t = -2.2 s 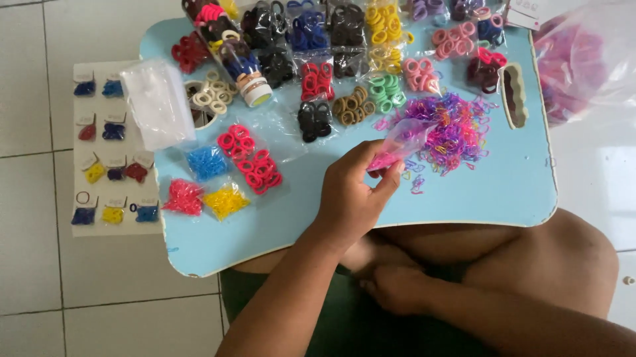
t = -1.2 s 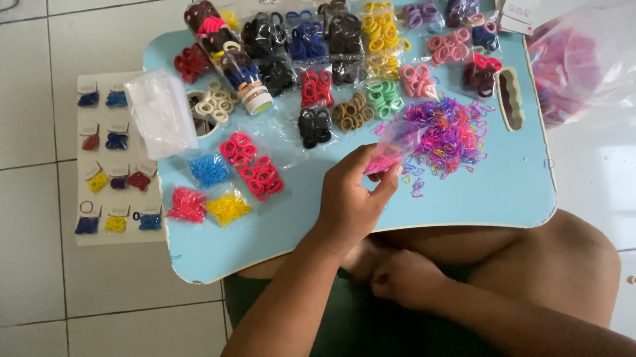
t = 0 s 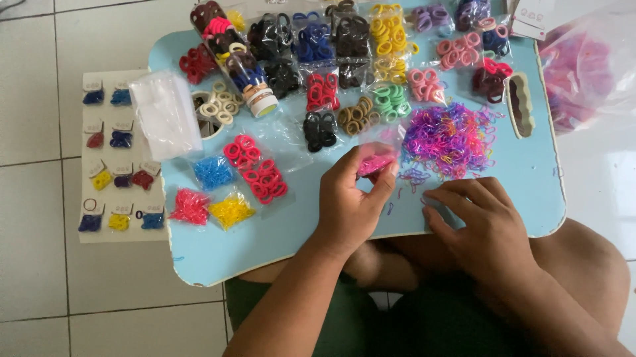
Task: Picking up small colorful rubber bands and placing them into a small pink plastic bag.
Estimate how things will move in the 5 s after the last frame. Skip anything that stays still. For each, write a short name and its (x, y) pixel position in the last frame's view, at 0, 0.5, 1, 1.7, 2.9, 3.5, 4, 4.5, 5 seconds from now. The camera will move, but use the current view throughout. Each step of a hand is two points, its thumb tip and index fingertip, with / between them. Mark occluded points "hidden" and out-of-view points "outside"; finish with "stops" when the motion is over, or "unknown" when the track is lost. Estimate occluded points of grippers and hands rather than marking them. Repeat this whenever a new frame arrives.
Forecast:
small clear plastic bag of pink rubber bands: (379, 154) (379, 158) (381, 157) (379, 156) (379, 158) (380, 158) (395, 165) (396, 162) (387, 157)
left hand: (392, 166)/(392, 155) (394, 166)/(393, 155) (395, 162)/(391, 147) (397, 164)/(391, 148) (396, 164)/(392, 150) (394, 167)/(390, 149) (409, 176)/(407, 155) (408, 172)/(412, 152) (398, 167)/(400, 149)
right hand: (429, 209)/(429, 194) (411, 196)/(403, 177) (407, 200)/(396, 181) (431, 204)/(420, 176) (412, 196)/(412, 194) (427, 199)/(429, 196) (423, 197)/(423, 191) (426, 198)/(428, 192) (425, 179)/(421, 170)

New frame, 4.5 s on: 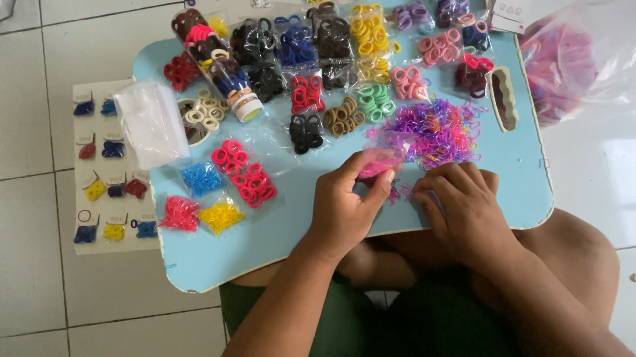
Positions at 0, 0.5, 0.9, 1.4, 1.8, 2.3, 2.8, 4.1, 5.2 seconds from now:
small clear plastic bag of pink rubber bands: (381, 162) (371, 157) (370, 157) (372, 157) (373, 157) (372, 157) (368, 152) stops
left hand: (393, 170)/(395, 150) (383, 166)/(383, 148) (383, 166)/(382, 149) (382, 166)/(383, 150) (383, 166)/(383, 148) (384, 166)/(385, 150) (376, 163)/(377, 147) stops
right hand: (415, 195)/(416, 190) (412, 177)/(408, 168) (411, 189)/(398, 190) (425, 200)/(405, 197) (425, 202)/(402, 197) (417, 193)/(391, 192) (402, 148)/(392, 144) (386, 166)/(393, 140) (394, 189)/(399, 177)

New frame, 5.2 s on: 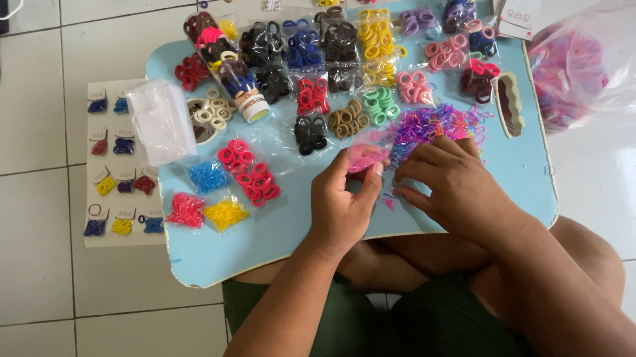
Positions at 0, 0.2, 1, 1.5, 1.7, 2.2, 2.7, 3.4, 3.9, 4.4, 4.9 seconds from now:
small clear plastic bag of pink rubber bands: (369, 155) (369, 154) (371, 155) (371, 155) (371, 157) (391, 164) (407, 173) (406, 179) (402, 175) (398, 181) (399, 176)
left hand: (378, 164)/(380, 151) (378, 164)/(380, 151) (379, 164)/(383, 152) (381, 165)/(384, 153) (381, 165)/(384, 153) (394, 171)/(397, 155) (397, 183)/(401, 165) (394, 187)/(404, 163) (393, 187)/(402, 165) (404, 184)/(403, 171) (398, 185)/(402, 164)
right hand: (395, 192)/(400, 180) (398, 194)/(404, 185) (396, 173)/(410, 173) (419, 206)/(415, 187) (413, 204)/(414, 198) (414, 191)/(413, 187) (453, 161)/(457, 166) (438, 175)/(438, 173) (429, 182)/(429, 170) (413, 196)/(424, 194) (413, 209)/(419, 184)

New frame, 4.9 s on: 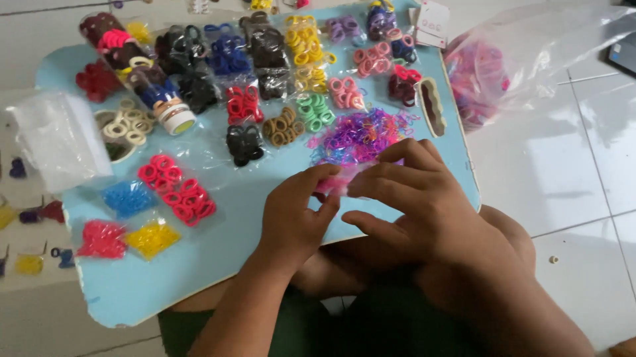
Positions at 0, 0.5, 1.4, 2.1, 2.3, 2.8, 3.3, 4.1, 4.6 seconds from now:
small clear plastic bag of pink rubber bands: (338, 182) (346, 177) (309, 159) (313, 159) (311, 159) (339, 162) (360, 175) (308, 157) (310, 157)
left hand: (337, 192)/(340, 171) (341, 192)/(346, 173) (321, 176)/(317, 162) (325, 176)/(316, 158) (324, 176)/(315, 158) (335, 184)/(326, 164) (342, 193)/(343, 170) (320, 174)/(315, 162) (322, 175)/(312, 157)
right hand: (347, 218)/(351, 192) (383, 185)/(361, 174) (348, 217)/(332, 209) (337, 208)/(343, 207) (338, 205)/(347, 206) (397, 174)/(398, 178) (389, 164)/(388, 161) (334, 224)/(334, 219) (329, 230)/(335, 224)

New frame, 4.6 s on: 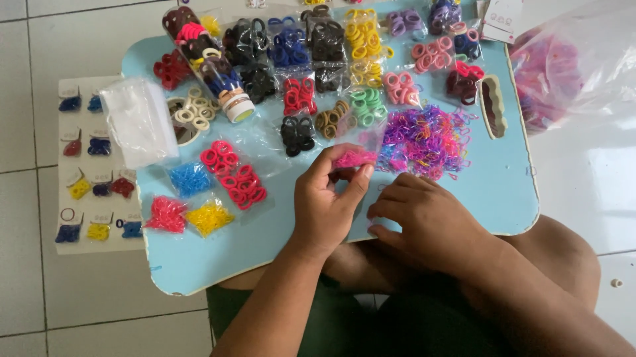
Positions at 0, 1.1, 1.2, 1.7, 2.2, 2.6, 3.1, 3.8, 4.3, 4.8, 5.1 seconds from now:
small clear plastic bag of pink rubber bands: (359, 150) (406, 169) (407, 170) (406, 168) (373, 153) (372, 153) (364, 156) stops
left hand: (370, 169)/(361, 150) (389, 187)/(391, 166) (390, 187)/(392, 167) (387, 185)/(388, 166) (377, 175)/(376, 163) (376, 173)/(375, 162) stops
right hand: (371, 225)/(377, 218) (455, 163)/(457, 167) (449, 161)/(448, 164) (447, 178)/(446, 170) (457, 154)/(456, 136) (463, 134)/(462, 132) (413, 181)/(408, 176) (405, 185)/(389, 180) (390, 196)/(396, 194) (397, 191)/(394, 188) (405, 199)/(398, 192)

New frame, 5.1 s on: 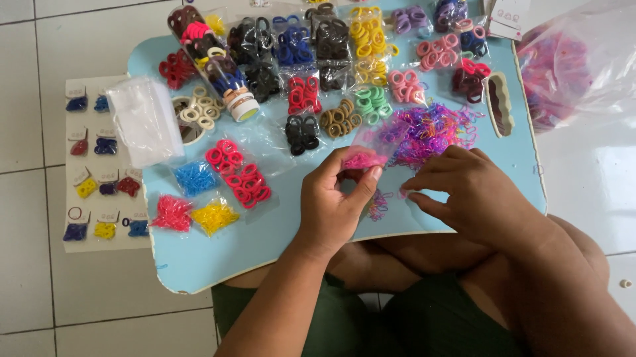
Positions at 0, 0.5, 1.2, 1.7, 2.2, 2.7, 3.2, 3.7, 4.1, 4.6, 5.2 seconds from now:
small clear plastic bag of pink rubber bands: (368, 153) (368, 154) (375, 165) (409, 169) (369, 161) (368, 155) (369, 154) (374, 156) (373, 157) (401, 162) (395, 161)
left hand: (376, 169)/(375, 158) (376, 168)/(376, 159) (379, 176)/(381, 164) (390, 188)/(392, 170) (380, 173)/(379, 161) (377, 170)/(376, 159) (376, 170)/(375, 160) (380, 172)/(383, 161) (380, 171)/(381, 162) (386, 181)/(386, 164) (386, 182)/(380, 156)
right hand: (409, 199)/(402, 191) (409, 195)/(410, 196) (403, 191)/(403, 190) (454, 159)/(457, 163) (433, 189)/(424, 178) (402, 192)/(391, 184) (392, 194)/(392, 191) (410, 184)/(406, 182) (413, 181)/(414, 174) (444, 153)/(444, 150) (459, 157)/(459, 149)

